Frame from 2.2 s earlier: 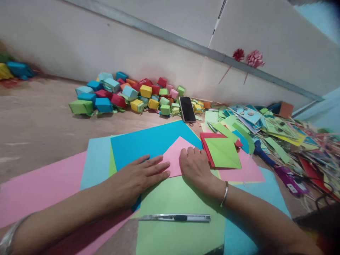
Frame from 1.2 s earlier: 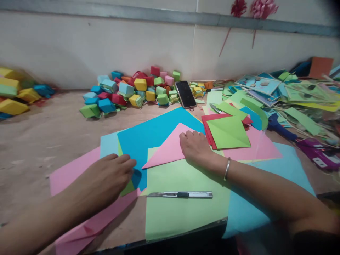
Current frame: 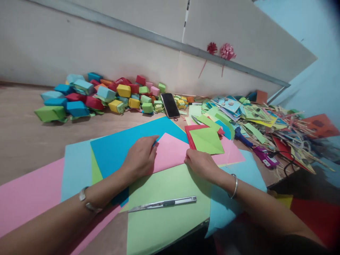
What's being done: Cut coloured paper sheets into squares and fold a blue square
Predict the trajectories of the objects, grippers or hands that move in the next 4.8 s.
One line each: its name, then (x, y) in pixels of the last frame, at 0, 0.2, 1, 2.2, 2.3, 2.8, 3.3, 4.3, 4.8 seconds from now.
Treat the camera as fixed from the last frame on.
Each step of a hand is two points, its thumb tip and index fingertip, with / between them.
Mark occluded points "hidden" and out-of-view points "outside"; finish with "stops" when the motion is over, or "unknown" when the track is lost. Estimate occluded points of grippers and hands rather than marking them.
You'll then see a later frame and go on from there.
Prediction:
pink paper sheet: (170, 152) (166, 154) (164, 163) (157, 164) (151, 157) (149, 161) (149, 163) (151, 160) (154, 160)
left hand: (155, 145)/(158, 138) (147, 140)/(152, 141) (125, 196)/(131, 189) (120, 203)/(126, 212) (120, 202)/(124, 212) (121, 202)/(125, 214) (116, 208)/(125, 215) (120, 200)/(138, 189) (181, 191)/(165, 179)
right hand: (188, 158)/(189, 160) (190, 159)/(191, 162) (191, 160)/(194, 164) (183, 164)/(185, 162) (176, 161)/(178, 155) (159, 152)/(168, 156) stops

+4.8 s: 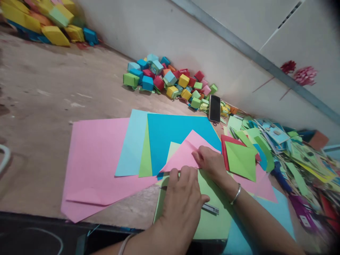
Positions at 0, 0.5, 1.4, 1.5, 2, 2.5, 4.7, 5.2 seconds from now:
pink paper sheet: (187, 153) (187, 154) (187, 153) (186, 153) (187, 152) (193, 153) (188, 180) (186, 176)
left hand: (205, 195)/(193, 176) (184, 190)/(180, 171) (165, 187)/(167, 169) (163, 187)/(166, 169) (185, 189)/(185, 170) (181, 186)/(183, 171) (165, 190)/(184, 184) unknown
right hand: (194, 150)/(199, 157) (193, 152)/(199, 158) (193, 152)/(198, 157) (193, 152)/(198, 157) (191, 152)/(195, 154) (197, 172)/(190, 164) (217, 184)/(208, 187) (218, 186)/(210, 188)

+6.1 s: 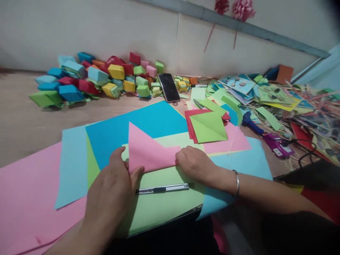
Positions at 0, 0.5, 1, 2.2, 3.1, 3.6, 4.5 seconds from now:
pink paper sheet: (149, 153) (151, 153) (150, 155) (140, 154) (134, 152) stops
silver craft knife: (160, 189) (160, 189) (160, 189) (167, 192) (193, 161) (186, 164) (177, 172)
left hand: (138, 162)/(123, 148) (142, 174)/(154, 172) (123, 187)/(147, 172) (155, 187)/(161, 168) (163, 158)/(155, 164) (169, 156)/(158, 160) (167, 155)/(159, 159)
right hand: (182, 156)/(181, 161) (176, 166)/(169, 166) (185, 167)/(183, 166) (182, 186)/(181, 189) (206, 156)/(200, 159) (202, 163)/(187, 164) (193, 174)/(179, 171)

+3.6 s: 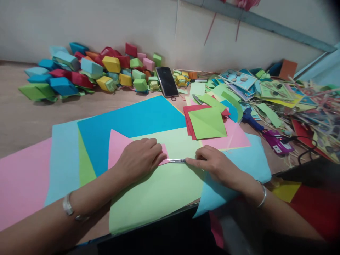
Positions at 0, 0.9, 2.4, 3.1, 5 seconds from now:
pink paper sheet: (129, 147) (129, 149) (134, 156) (134, 153) (136, 98)
silver craft knife: (183, 161) (173, 168) (144, 175) (126, 181) (211, 160)
left hand: (166, 153)/(155, 156) (164, 151)/(156, 156) (147, 159)/(150, 159) (143, 161)/(151, 158) (144, 108)/(134, 106)
right hand: (200, 160)/(185, 161) (190, 171)/(176, 167) (167, 177)/(155, 172) (153, 182)/(143, 177) (187, 132)/(183, 125)

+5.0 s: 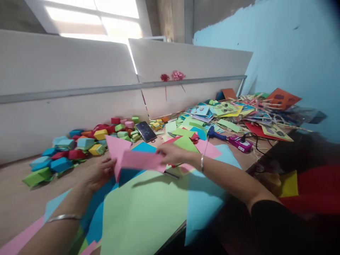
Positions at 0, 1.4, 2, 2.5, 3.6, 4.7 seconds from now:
pink paper sheet: (118, 152) (142, 151) (153, 151) (144, 151) (113, 181) (116, 178)
silver craft knife: (172, 174) (172, 174) (172, 174) (172, 174) (154, 159) (154, 163)
pink paper strip: (143, 161) (184, 138) stops
left hand: (124, 157)/(118, 159) (140, 158)/(138, 159) (152, 163)/(148, 157) unknown
right hand: (163, 163)/(158, 158) (161, 146)/(169, 154) (163, 146)/(175, 151) (154, 163)/(169, 161) (164, 153)/(156, 156) (160, 155)/(158, 160)

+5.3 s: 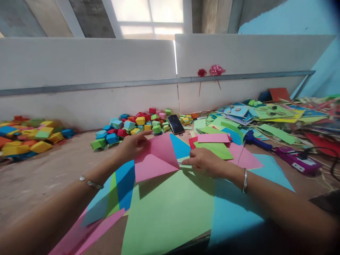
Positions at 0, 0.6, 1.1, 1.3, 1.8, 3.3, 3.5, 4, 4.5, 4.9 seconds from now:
pink paper sheet: (156, 157) (158, 171) (153, 168) (152, 167) (150, 167) (152, 171) (153, 172) (157, 170) stops
silver craft knife: (186, 163) (190, 170) (188, 173) (185, 172) (183, 170) (176, 175) (175, 176) (172, 180) (173, 181) (171, 188)
left hand: (148, 144)/(153, 132) (165, 172)/(165, 167) (168, 174)/(174, 165) (169, 175)/(177, 166) (169, 170)/(176, 163) (154, 191)/(168, 172) (159, 191)/(172, 172) (168, 187)/(176, 169) (158, 197)/(173, 176) (158, 197)/(172, 176)
right hand: (193, 164)/(182, 165) (198, 172)/(189, 173) (199, 173)/(190, 175) (195, 173)/(186, 175) (193, 169)/(184, 172) (185, 174)/(180, 178) (184, 175)/(180, 179) (180, 182)/(176, 183) (182, 183)/(177, 185) (178, 189)/(180, 191)

